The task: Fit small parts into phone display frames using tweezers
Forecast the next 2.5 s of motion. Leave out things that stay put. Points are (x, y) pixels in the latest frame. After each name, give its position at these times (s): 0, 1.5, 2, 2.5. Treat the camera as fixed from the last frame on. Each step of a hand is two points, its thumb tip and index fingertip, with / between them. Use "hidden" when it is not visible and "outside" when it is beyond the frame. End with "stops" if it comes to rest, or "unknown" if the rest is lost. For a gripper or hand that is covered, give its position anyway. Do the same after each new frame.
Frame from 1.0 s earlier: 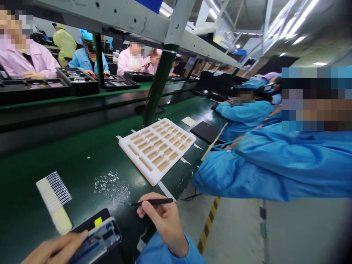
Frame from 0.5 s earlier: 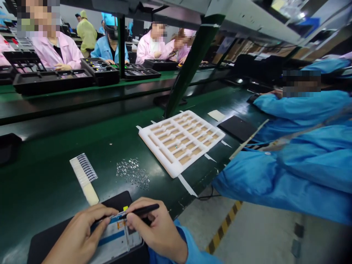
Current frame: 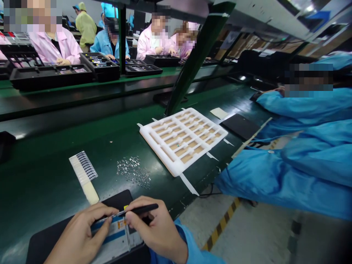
black tweezers: (136, 210) (139, 219) (149, 203) (156, 202)
phone display frame with blue strips: (112, 238) (109, 235) (112, 230) (112, 230)
left hand: (114, 215)/(120, 213) (102, 206)/(104, 198) (89, 184)/(91, 178) (84, 187)/(92, 179)
right hand: (126, 214)/(123, 213) (128, 219)/(122, 215) (137, 202)/(132, 201) (150, 199)/(141, 199)

